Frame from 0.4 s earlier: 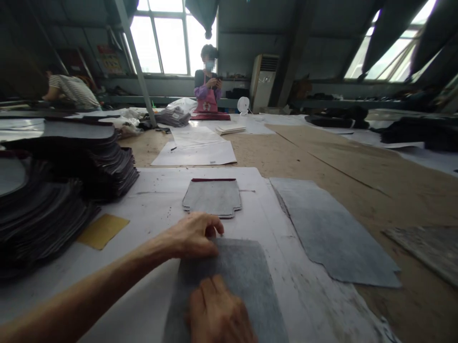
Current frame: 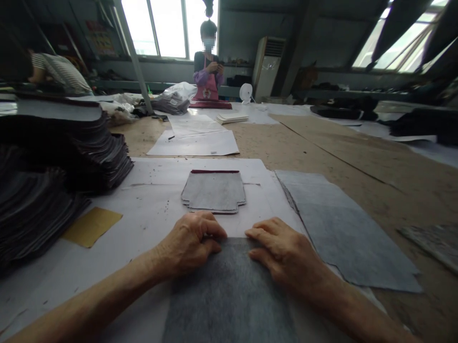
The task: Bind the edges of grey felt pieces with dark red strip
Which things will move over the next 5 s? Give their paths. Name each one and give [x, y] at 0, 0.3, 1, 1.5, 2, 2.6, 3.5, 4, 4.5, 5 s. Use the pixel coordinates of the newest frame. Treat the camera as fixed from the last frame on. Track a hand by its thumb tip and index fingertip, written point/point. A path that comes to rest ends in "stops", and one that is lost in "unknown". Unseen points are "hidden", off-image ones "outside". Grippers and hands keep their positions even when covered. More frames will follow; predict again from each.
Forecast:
grey felt piece with dark red backing: [229, 295] [228, 294] [229, 295] [230, 291] [231, 287] [228, 293] [212, 292] [201, 285] [197, 286] [196, 285]
left hand: [216, 245]/[227, 241] [213, 239]/[228, 248] [215, 251]/[222, 257] [214, 251]/[230, 253] [212, 246]/[232, 252] [213, 251]/[230, 256] [188, 246]/[207, 245] [193, 253]/[200, 256] [176, 244]/[190, 247] [177, 246]/[189, 249]
right hand: [257, 247]/[246, 235] [253, 245]/[247, 242] [257, 253]/[245, 250] [269, 250]/[261, 252] [276, 250]/[267, 251] [275, 235]/[264, 235] [238, 251]/[222, 244] [218, 246]/[206, 245] [214, 248]/[201, 243] [207, 250]/[197, 248]

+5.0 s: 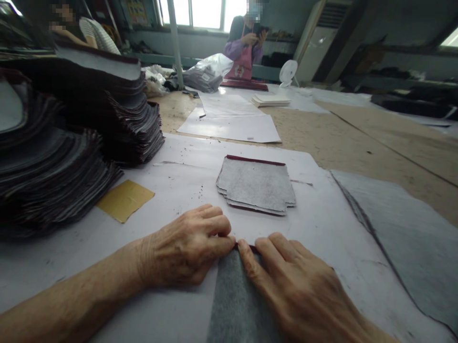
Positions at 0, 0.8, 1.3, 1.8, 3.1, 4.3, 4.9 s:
grey felt piece with dark red backing: [247, 307] [247, 298] [253, 301] [262, 310] [275, 306] [254, 186] [251, 183]
left hand: [220, 248]/[233, 253] [196, 260]/[217, 275] [196, 262]/[218, 273] [209, 267]/[224, 271] [231, 234]/[218, 230] [230, 157]/[232, 160] [227, 156]/[231, 158]
right hand: [262, 264]/[241, 253] [260, 258]/[228, 239] [263, 248]/[240, 234] [273, 252]/[250, 252] [310, 240]/[305, 243] [284, 162]/[285, 166] [280, 160]/[284, 164]

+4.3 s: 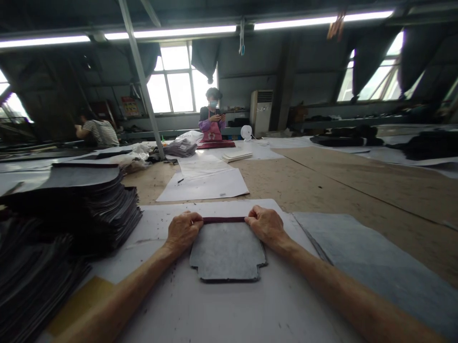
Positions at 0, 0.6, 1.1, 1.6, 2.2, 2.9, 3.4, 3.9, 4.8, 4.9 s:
grey felt piece with dark red backing: [365, 257] [365, 257] [365, 257] [401, 292] [409, 293] [396, 280] [434, 308] outside outside outside
left hand: [201, 221]/[205, 223] [199, 220]/[204, 220] [198, 215]/[199, 210] [339, 321]/[354, 315] [366, 328]/[388, 318] [375, 337]/[385, 320] outside/[382, 335] [341, 274]/[357, 310] outside/[268, 332] outside/[269, 323]
right hand: [248, 216]/[251, 219] [247, 214]/[251, 216] [316, 242]/[312, 242] [370, 303]/[376, 307] [377, 290]/[382, 302] [397, 268]/[406, 293] unknown

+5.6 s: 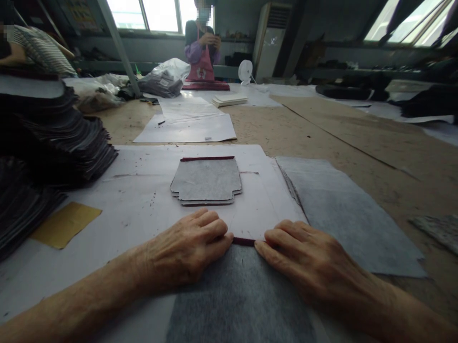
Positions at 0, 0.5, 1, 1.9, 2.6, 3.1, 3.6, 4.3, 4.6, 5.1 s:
grey felt piece with dark red backing: [240, 297] [242, 296] [241, 291] [242, 296] [218, 291] [211, 290] [214, 279] [210, 278] [218, 282] [215, 288]
left hand: [220, 249]/[235, 243] [220, 249]/[234, 244] [220, 246]/[238, 243] [221, 249]/[237, 248] [189, 235]/[212, 236] [200, 249]/[206, 246] [175, 261]/[181, 263] [174, 262]/[182, 263] [174, 263]/[182, 266] [197, 238]/[202, 243]
right hand: [273, 257]/[258, 252] [276, 258]/[259, 249] [298, 258]/[275, 248] [292, 244]/[268, 238] [262, 257]/[230, 234] [236, 252]/[219, 238] [230, 247]/[204, 232] [226, 246]/[189, 229] [224, 235]/[216, 228] [226, 237]/[227, 241]

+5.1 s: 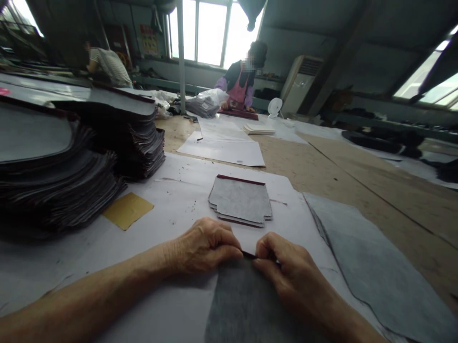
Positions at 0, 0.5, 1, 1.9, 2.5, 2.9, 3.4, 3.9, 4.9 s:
grey felt piece with dark red backing: [254, 305] [241, 266] [248, 231] [244, 211] [242, 201] stops
grey felt piece with dark red backing: [372, 262] [372, 262] [372, 262] [372, 262] [372, 262] [366, 267] [372, 279] [355, 263] [371, 258]
stack of grey felt pieces: [372, 266] [372, 266] [372, 266] [372, 266] [372, 266] [366, 271] [378, 284] [364, 258] [364, 258]
left hand: [240, 254]/[241, 259] [227, 221]/[219, 231] [227, 184]/[220, 192] unknown
right hand: [262, 260]/[264, 263] [275, 243]/[284, 262] [284, 189]/[292, 199] [273, 176]/[273, 180] [405, 266]/[405, 256] [398, 264]/[400, 259] [399, 264]/[394, 250] [384, 278]/[378, 267] [372, 271]/[379, 287]

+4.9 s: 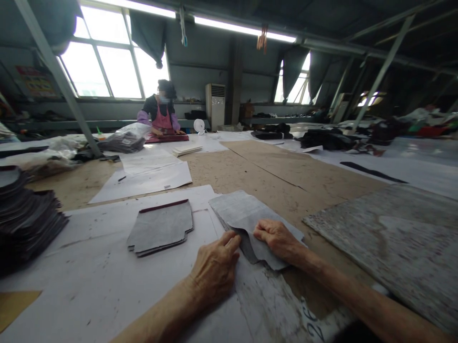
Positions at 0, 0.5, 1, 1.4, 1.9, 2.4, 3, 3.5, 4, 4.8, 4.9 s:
grey felt piece with dark red backing: [254, 221] [261, 231] [273, 247] [174, 329] [178, 332] [172, 329] [168, 329] [169, 328] [167, 326] [167, 321] [167, 320]
left hand: [236, 252]/[244, 240] [237, 254]/[238, 235] [197, 219]/[217, 240] [148, 299]/[163, 280] [152, 288]/[165, 276] [160, 275]/[173, 262] [161, 281]/[176, 270] [164, 284]/[174, 276] [162, 282]/[175, 276] [162, 280]/[177, 273] [162, 280]/[177, 272]

